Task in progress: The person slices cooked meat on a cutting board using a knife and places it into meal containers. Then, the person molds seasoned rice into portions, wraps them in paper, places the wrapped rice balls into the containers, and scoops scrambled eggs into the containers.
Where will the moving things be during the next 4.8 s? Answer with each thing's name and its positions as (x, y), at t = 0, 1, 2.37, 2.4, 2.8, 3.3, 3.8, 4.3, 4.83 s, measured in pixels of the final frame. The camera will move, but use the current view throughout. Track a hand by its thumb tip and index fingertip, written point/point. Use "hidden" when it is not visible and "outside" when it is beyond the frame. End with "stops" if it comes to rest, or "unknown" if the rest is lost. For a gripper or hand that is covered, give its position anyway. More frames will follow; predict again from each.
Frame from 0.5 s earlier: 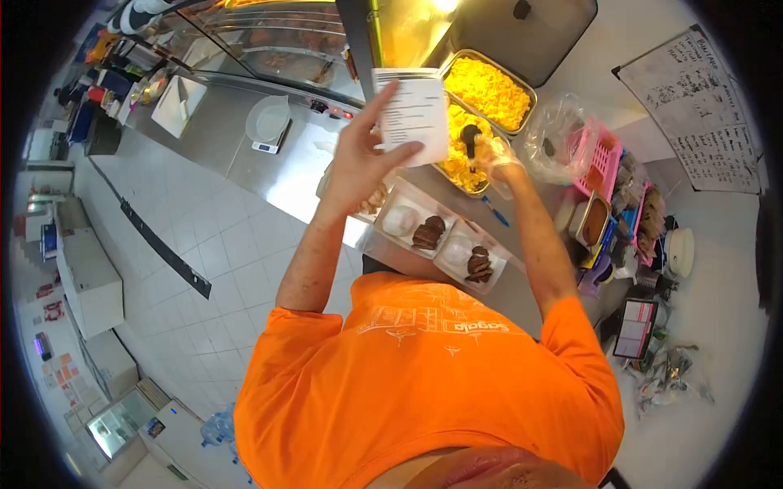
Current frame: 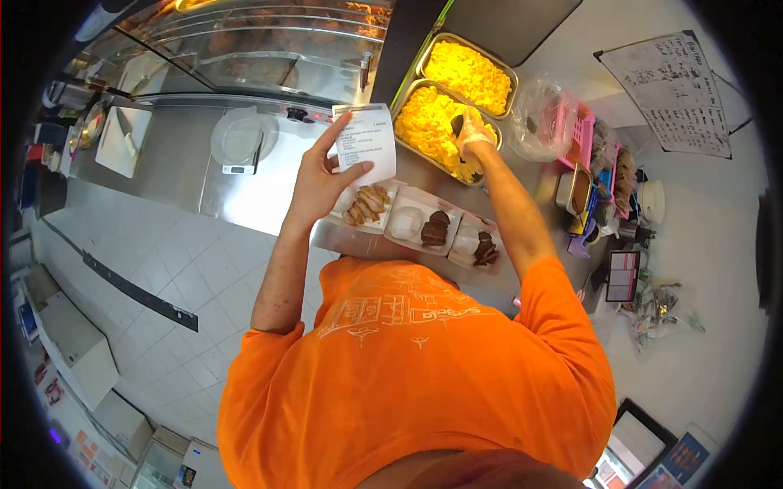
white printed order slip: (366, 143) (390, 173) (338, 160) (340, 159) (332, 169) (353, 164) (350, 166) (350, 168) (339, 181)
black serving scoop: (459, 126) (452, 150) (491, 160) (487, 155) (460, 160) (477, 162) (503, 255) (531, 225) (469, 159)
left hand: (369, 167)/(351, 113) (404, 212)/(373, 153) (339, 185)/(331, 137) (340, 185)/(332, 137) (339, 190)/(318, 147) (358, 186)/(342, 141) (351, 188)/(342, 143) (349, 189)/(341, 144) (345, 199)/(325, 159)
right hand: (463, 132)/(469, 113) (449, 166)/(454, 156) (483, 174)/(497, 160) (483, 169)/(494, 156) (461, 168)/(465, 160) (464, 165)/(471, 169) (501, 258)/(501, 259) (515, 222)/(535, 213) (471, 167)/(481, 163)

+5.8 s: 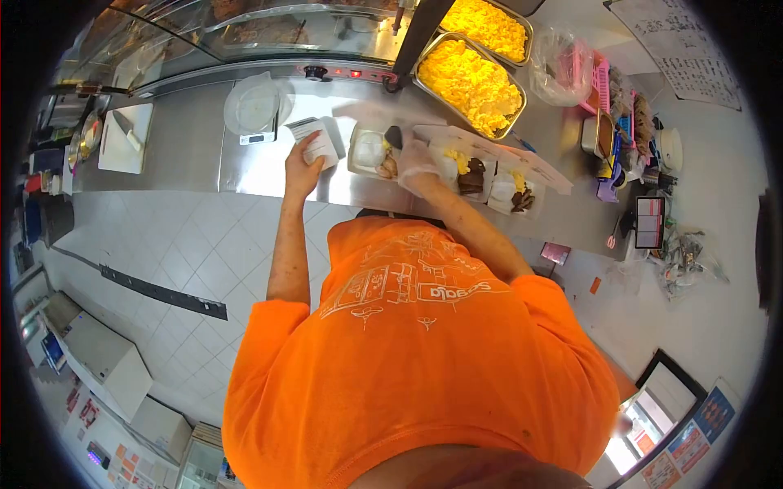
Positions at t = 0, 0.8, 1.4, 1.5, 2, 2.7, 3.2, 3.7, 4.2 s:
white printed order slip: (317, 141) (349, 182) stops
black serving scoop: (394, 137) (494, 113) stops
small dark green sauce packets: (551, 72) (551, 72) (551, 72) (551, 72) (551, 72) (553, 67) (473, 106) hidden hidden
left hand: (320, 159)/(319, 134) (343, 192)/(327, 161) (279, 143)/(269, 141) (338, 102)/(324, 94) (590, 123)/(587, 107) (555, 71)/(558, 62) (493, 110)/(475, 110) (437, 161)/(417, 154) (468, 196)/(449, 186)
right hand: (390, 158)/(406, 135) (499, 113)/(505, 115) (621, 148)/(617, 144) (621, 146)/(618, 143) (647, 122)/(642, 120) (629, 146)/(627, 140) (602, 98)/(598, 90) (581, 135)/(580, 127) (554, 102)/(548, 90)

